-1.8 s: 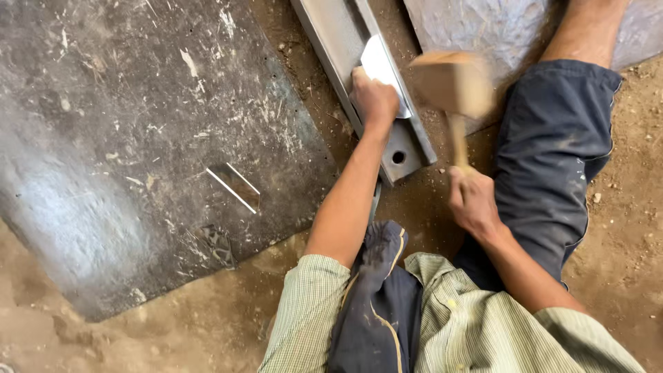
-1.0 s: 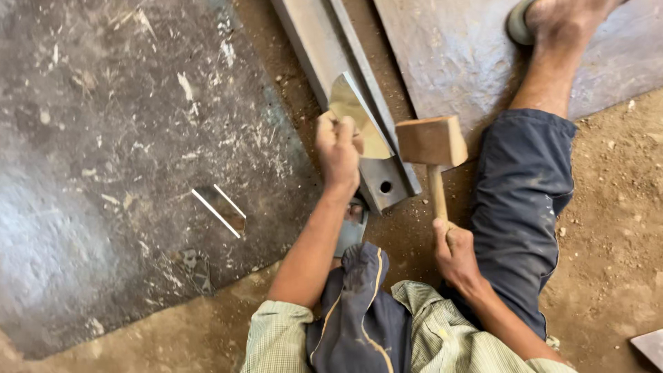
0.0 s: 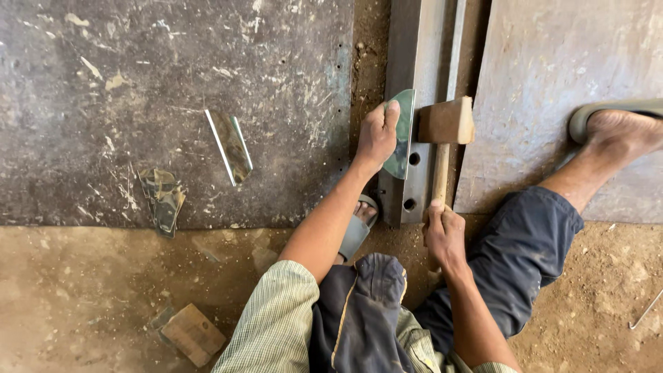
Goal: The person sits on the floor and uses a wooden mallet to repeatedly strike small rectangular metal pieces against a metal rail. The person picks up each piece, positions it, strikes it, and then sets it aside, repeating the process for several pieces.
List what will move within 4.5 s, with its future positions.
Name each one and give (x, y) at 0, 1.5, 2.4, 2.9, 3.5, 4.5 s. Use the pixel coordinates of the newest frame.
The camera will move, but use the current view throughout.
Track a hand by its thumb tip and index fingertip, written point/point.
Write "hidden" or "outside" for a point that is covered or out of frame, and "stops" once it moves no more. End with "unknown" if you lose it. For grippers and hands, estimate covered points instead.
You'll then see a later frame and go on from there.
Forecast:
wooden mallet: (445, 122) (430, 127) (455, 181) (428, 168) (454, 125) (439, 154)
small camouflage-patterned sheet metal piece: (400, 133) (396, 124) (395, 122) (401, 114) (390, 133) (391, 131)
left hand: (395, 102)/(398, 119) (389, 93)/(390, 110) (388, 90)/(389, 106) (411, 105)/(392, 92) (385, 104)/(382, 125) (384, 105)/(382, 127)
right hand: (437, 199)/(429, 224) (444, 216)/(440, 225) (434, 253)/(429, 262) (420, 241)/(418, 262) (436, 209)/(425, 226) (433, 230)/(426, 245)

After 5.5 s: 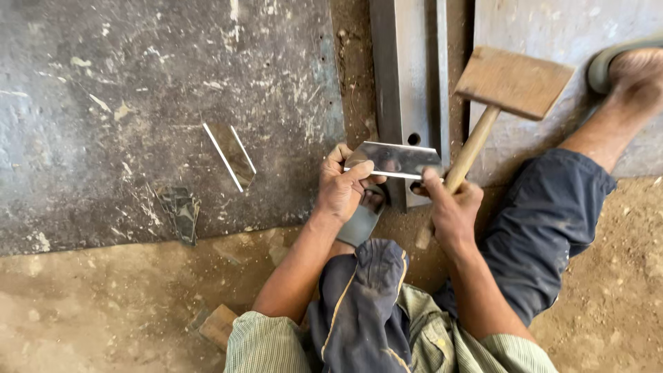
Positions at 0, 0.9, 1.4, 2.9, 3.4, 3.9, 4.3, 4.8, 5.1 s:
wooden mallet: (514, 83) (496, 136) (507, 144) (456, 157) (520, 158) (431, 143) (559, 165) (503, 136) (480, 142)
small camouflage-patterned sheet metal piece: (394, 161) (394, 132) (391, 131) (392, 129) (393, 130) (387, 128) (402, 132) (400, 131) (395, 130)
left hand: (369, 160)/(354, 156) (380, 134)/(395, 113) (377, 128)/(396, 112) (377, 126)/(398, 110) (375, 126)/(398, 114) (390, 114)/(398, 105) (383, 96)/(377, 120) (385, 96)/(378, 113) (386, 94)/(379, 114)
right hand: (430, 174)/(428, 179) (445, 222)/(448, 231) (449, 226)/(452, 236) (453, 226)/(451, 234) (463, 222)/(451, 241) (437, 221)/(443, 242) (464, 223)/(454, 237) (456, 212)/(442, 234) (457, 217)/(439, 231)

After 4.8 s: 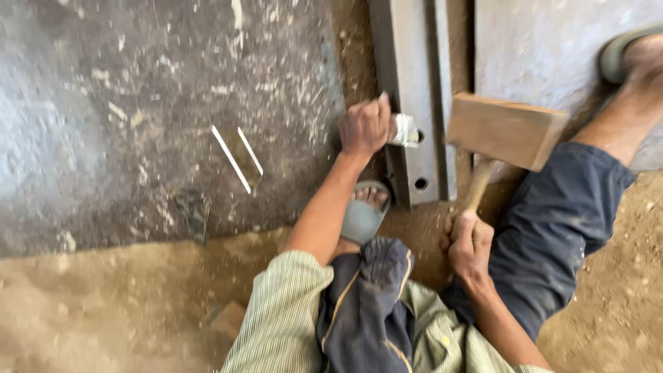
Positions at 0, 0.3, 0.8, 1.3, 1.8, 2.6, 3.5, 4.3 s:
wooden mallet: (506, 131) (482, 137) (453, 125) (426, 141) (575, 149) (558, 127) (537, 84) (469, 128)
small camouflage-patterned sheet metal piece: (402, 130) (397, 129) (396, 127) (393, 128) (396, 129) (397, 131) (411, 143) (400, 120)
left hand: (385, 96)/(379, 114) (385, 94)/(380, 114) (385, 93)/(378, 119) (385, 92)/(377, 114) (385, 95)/(380, 116) (385, 98)/(379, 118) (406, 163)/(404, 161) (384, 125)/(396, 107)
right hand: (460, 209)/(447, 231) (461, 213)/(444, 228) (452, 213)/(450, 224) (445, 229)/(449, 232) (470, 221)/(455, 235) (451, 212)/(449, 229) (431, 171)/(431, 169) (463, 214)/(457, 230)

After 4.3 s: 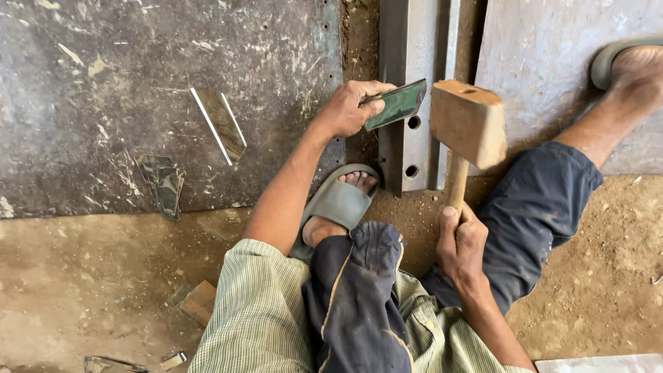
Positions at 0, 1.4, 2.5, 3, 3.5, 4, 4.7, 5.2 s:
wooden mallet: (467, 122) (481, 116) (452, 102) (579, 120) (530, 123) (514, 94) (428, 89) (463, 131)
left hand: (380, 108)/(394, 91) (384, 104)/(396, 86) (378, 107)/(389, 90) (381, 104)/(376, 105) (381, 104)/(380, 101) (381, 103)/(378, 102) (380, 100)/(380, 96) (381, 98)/(380, 94)
right hand: (450, 207)/(441, 222) (455, 204)/(437, 220) (442, 198)/(438, 213) (438, 198)/(441, 203) (451, 193)/(435, 217) (446, 177)/(431, 195) (435, 185)/(434, 198) (439, 199)/(435, 202)

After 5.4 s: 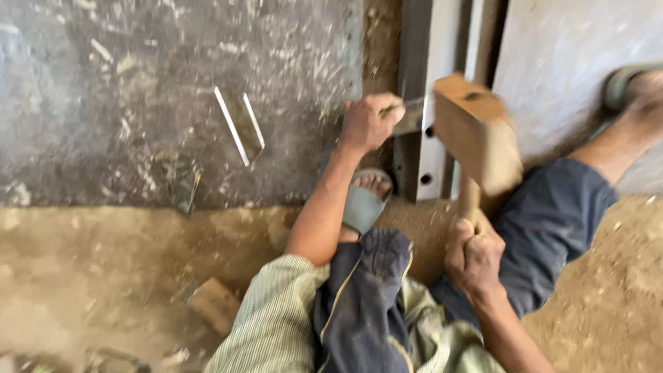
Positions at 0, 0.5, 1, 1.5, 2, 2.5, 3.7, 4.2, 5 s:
wooden mallet: (477, 133) (576, 136) (476, 120) (476, 119) (528, 138) (528, 138) (528, 138) (523, 124) (502, 114)
small camouflage-patterned sheet metal piece: (410, 116) (409, 119) (406, 120) (410, 119) (434, 163) (418, 159) (423, 121) stops
left hand: (401, 109)/(402, 107) (413, 116)/(411, 99) (409, 118)/(410, 97) (412, 114)/(411, 94) (430, 158)/(424, 150) (395, 153)/(398, 139) (410, 131)/(418, 121) (413, 130)/(414, 135) (411, 127)/(419, 111)
right hand: (459, 217)/(452, 218) (484, 213)/(463, 224) (462, 203)/(448, 221) (466, 193)/(451, 219) (460, 174)/(455, 148) (444, 153)/(432, 161) (463, 186)/(483, 187) (466, 204)/(456, 221) (465, 207)/(453, 219)

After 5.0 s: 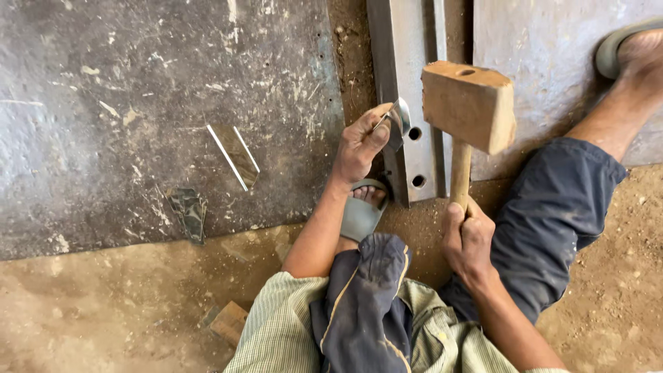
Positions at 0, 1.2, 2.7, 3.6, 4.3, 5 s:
wooden mallet: (467, 106) (526, 135) (575, 103) (453, 112) (465, 106) (477, 141)
left hand: (385, 131)/(395, 113) (384, 129)/(389, 136) (388, 124)/(389, 125) (393, 130)/(391, 127) (395, 134)/(393, 132) (399, 130)/(395, 131)
right hand: (454, 201)/(446, 215) (459, 211)/(445, 224) (484, 185)/(459, 200) (450, 192)/(447, 216) (452, 201)/(446, 210) (452, 210)/(449, 222)

